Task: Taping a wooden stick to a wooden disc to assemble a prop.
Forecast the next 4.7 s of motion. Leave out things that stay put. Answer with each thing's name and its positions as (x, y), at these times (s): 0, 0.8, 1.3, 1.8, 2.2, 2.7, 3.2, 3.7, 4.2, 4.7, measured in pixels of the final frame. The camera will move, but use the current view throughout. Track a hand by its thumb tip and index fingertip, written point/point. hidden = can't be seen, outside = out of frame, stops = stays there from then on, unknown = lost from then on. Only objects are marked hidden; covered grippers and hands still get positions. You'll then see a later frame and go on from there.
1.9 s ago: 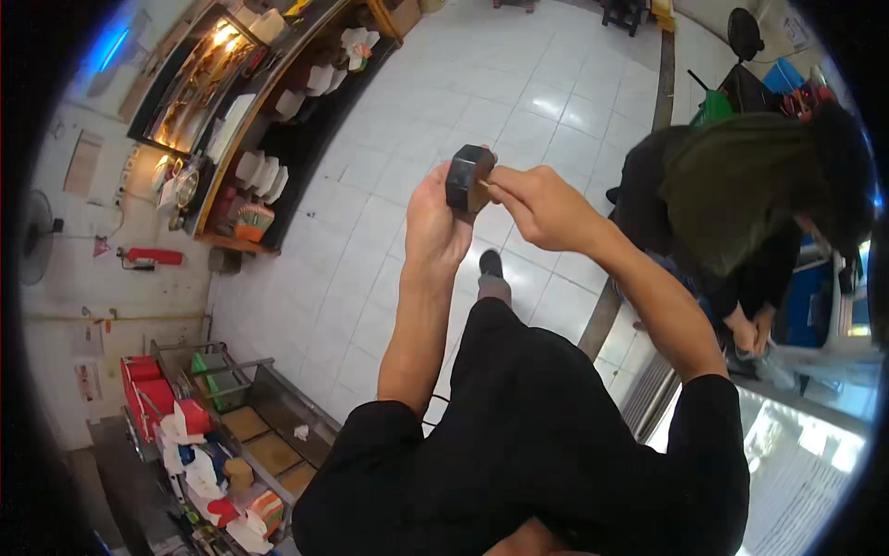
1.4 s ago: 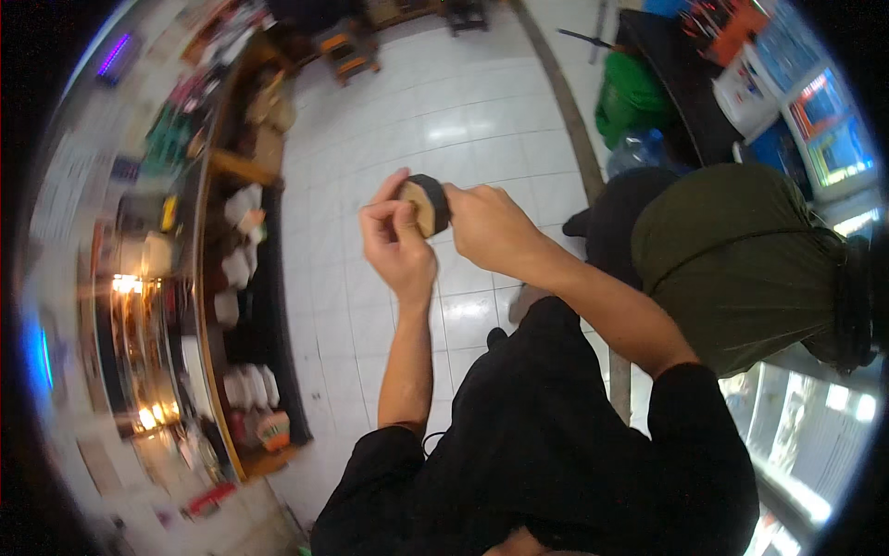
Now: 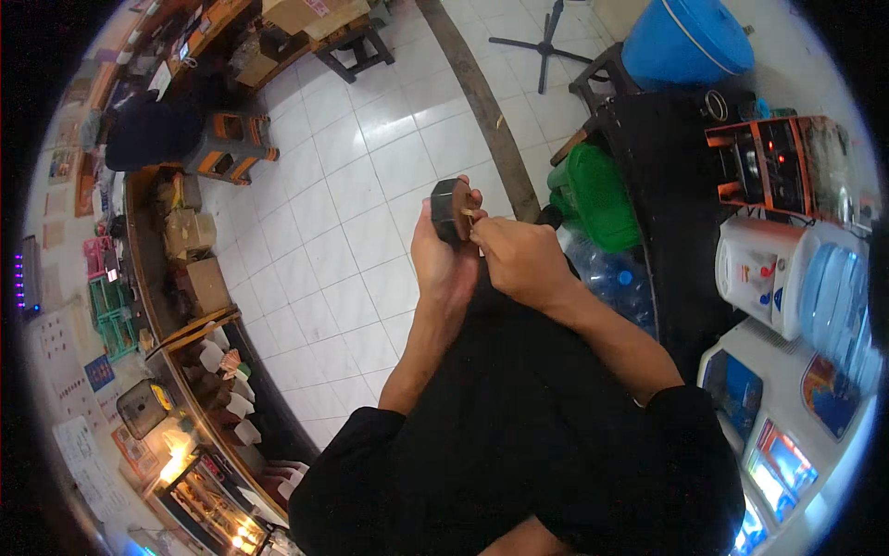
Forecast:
wooden disc with black taped rim: (451, 210) (443, 164) (433, 160) (412, 130) (384, 115) (249, 188) (162, 223) (126, 281) (108, 258) (105, 229)
thin wooden stick: (468, 213) (455, 166) (427, 143) (404, 124) (389, 113) (249, 173) hidden hidden hidden hidden
left hand: (426, 197)/(453, 188) (417, 153)/(439, 148) (407, 151)/(417, 158) (381, 125)/(386, 132) (375, 113)/(384, 96) (233, 195)/(243, 181) (155, 235)/(161, 231) (124, 288)/(126, 289) (109, 263)/(109, 263) (109, 237)/(107, 244)
right hand: (486, 236)/(486, 236) (473, 186)/(472, 184) (467, 209)/(466, 206) (459, 243)/(459, 241) (589, 188)/(588, 192) (261, 177)/(250, 169) (165, 217)/(166, 220) (126, 273)/(126, 277) (109, 258)/(110, 256) (106, 230)/(106, 227)

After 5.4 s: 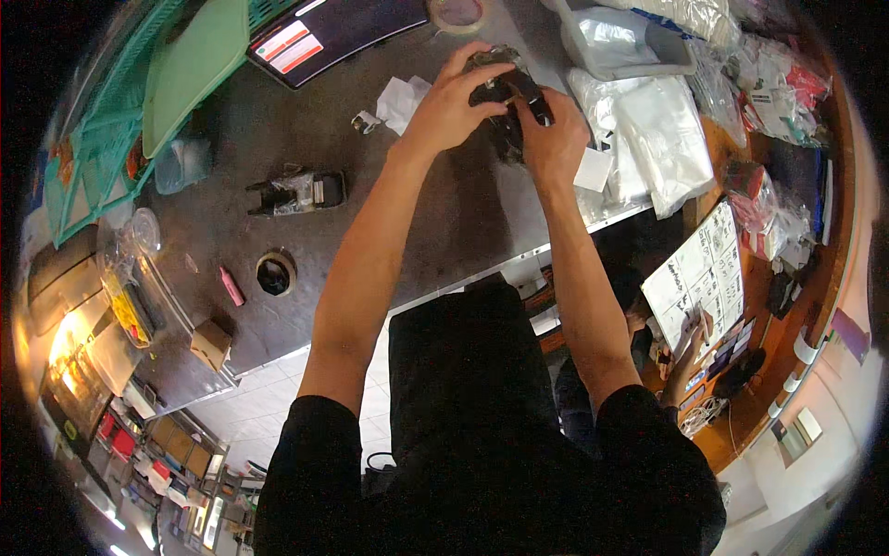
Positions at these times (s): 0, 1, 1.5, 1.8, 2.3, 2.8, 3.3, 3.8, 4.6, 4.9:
wooden disc with black taped rim: (528, 100) (511, 88) (510, 86) (514, 97) (514, 190) (462, 387) (379, 452) (332, 462) (347, 431) (341, 469)
thin wooden stick: hidden (524, 92) (530, 113) (535, 132) (547, 186) (476, 272) (387, 378) (313, 464) (333, 434) (328, 471)
left hand: (505, 109)/(512, 67) (497, 104)/(518, 72) (500, 111)/(514, 76) (503, 110)/(494, 95) (483, 196)/(487, 174) (427, 374)/(432, 377) (355, 462)/(350, 460) (314, 490)/(293, 488) (294, 482)/(309, 405) (294, 505)/(317, 437)
right hand: (525, 104)/(540, 92) (541, 104)/(537, 88) (534, 92)/(536, 86) (538, 95)/(536, 95) (562, 199)/(562, 181) (501, 399)/(499, 390) (426, 455)/(404, 451) (389, 435)/(340, 444) (399, 415)/(362, 400) (384, 459)/(344, 450)

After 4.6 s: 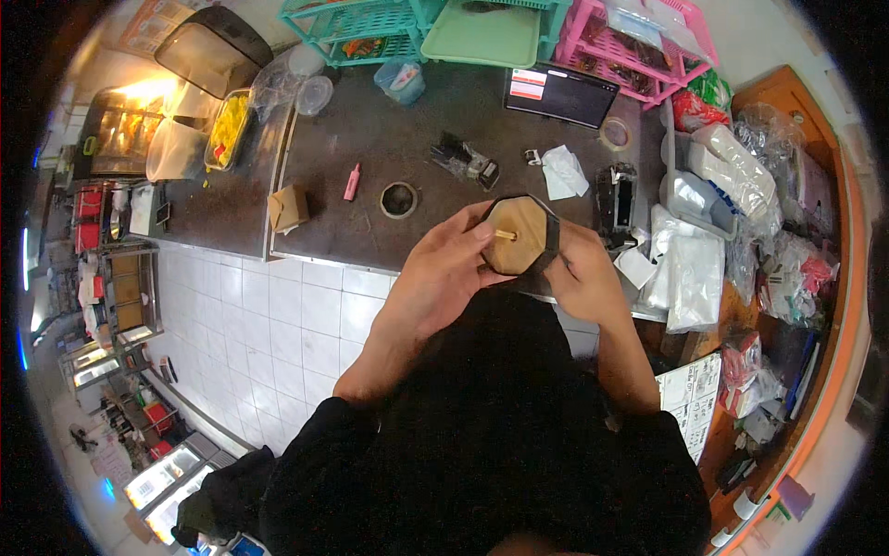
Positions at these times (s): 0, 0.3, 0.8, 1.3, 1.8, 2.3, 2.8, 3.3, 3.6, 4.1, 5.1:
wooden disc with black taped rim: (520, 235) (516, 239) (506, 213) (475, 195) (442, 184) (395, 170) (354, 230) (393, 224) (421, 215) (463, 249) (641, 222)
thin wooden stick: (504, 235) (500, 240) (486, 211) (488, 198) (442, 209) (393, 223) (343, 238) (378, 227) (400, 218) (443, 253) (581, 209)
left hand: (485, 223)/(511, 209) (477, 230)/(517, 216) (480, 210)/(486, 180) (453, 215)/(455, 179) (447, 201)/(427, 175) (371, 215)/(358, 190) (350, 250)/(347, 232) (361, 235)/(373, 220) (383, 224)/(397, 212) (435, 258)/(441, 251) (604, 215)/(603, 210)
right hand: (544, 252)/(529, 233) (540, 253)/(526, 232) (533, 230)/(539, 227) (494, 213)/(500, 210) (461, 180)/(468, 169) (431, 152)/(430, 157) (402, 214)/(390, 204) (419, 225)/(419, 227) (443, 224)/(444, 235) (486, 259)/(484, 252) (650, 228)/(644, 224)

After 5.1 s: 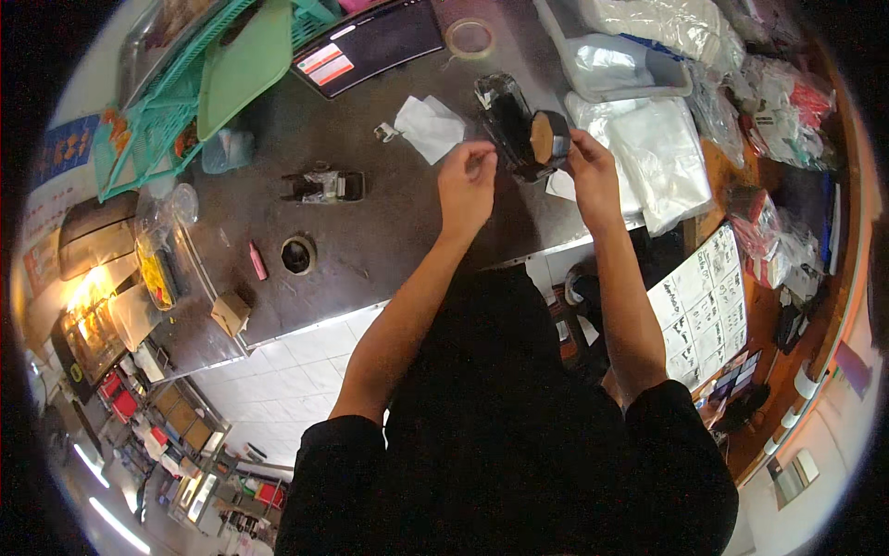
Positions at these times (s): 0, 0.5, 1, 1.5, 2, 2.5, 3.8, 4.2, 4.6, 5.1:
wooden disc with black taped rim: (549, 138) (512, 124) (507, 120) (507, 118) (508, 121) (508, 118) (287, 423) (273, 497) (241, 494) (240, 507)
thin wooden stick: (447, 181) (498, 127) (520, 117) (521, 116) (518, 118) (518, 116) hidden (269, 497) (235, 490) (232, 505)
left hand: (493, 158)/(489, 151) (493, 134)/(489, 128) (497, 135)/(490, 126) (505, 137)/(494, 115) (516, 145)/(504, 100) (515, 142)/(505, 94) (292, 418)/(293, 412) (270, 499)/(262, 489) (238, 493)/(235, 489) (234, 506)/(233, 502)
right hand: (564, 140)/(555, 136) (529, 119)/(526, 118) (529, 115)/(528, 112) (529, 116)/(532, 115) (525, 116)/(529, 115) (525, 115)/(527, 116) (291, 422)/(277, 423) (269, 496)/(266, 495) (230, 488)/(230, 486) (229, 503)/(229, 504)

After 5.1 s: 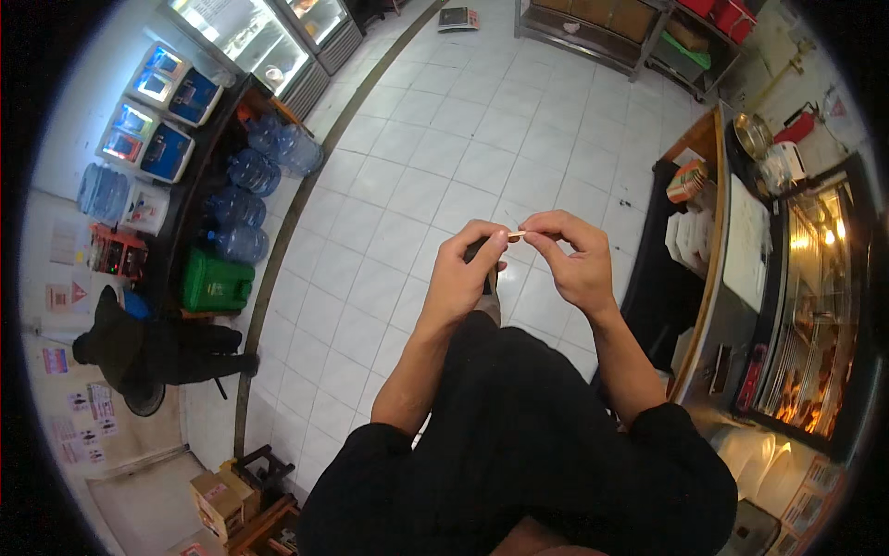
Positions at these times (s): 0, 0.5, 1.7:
wooden disc with black taped rim: (482, 260) (484, 32) outside
thin wooden stick: (515, 235) (510, 24) outside
left hand: (507, 236)/(516, 237) (495, 25)/(497, 32) outside
right hand: (534, 236)/(532, 231) (519, 23)/(511, 17) outside

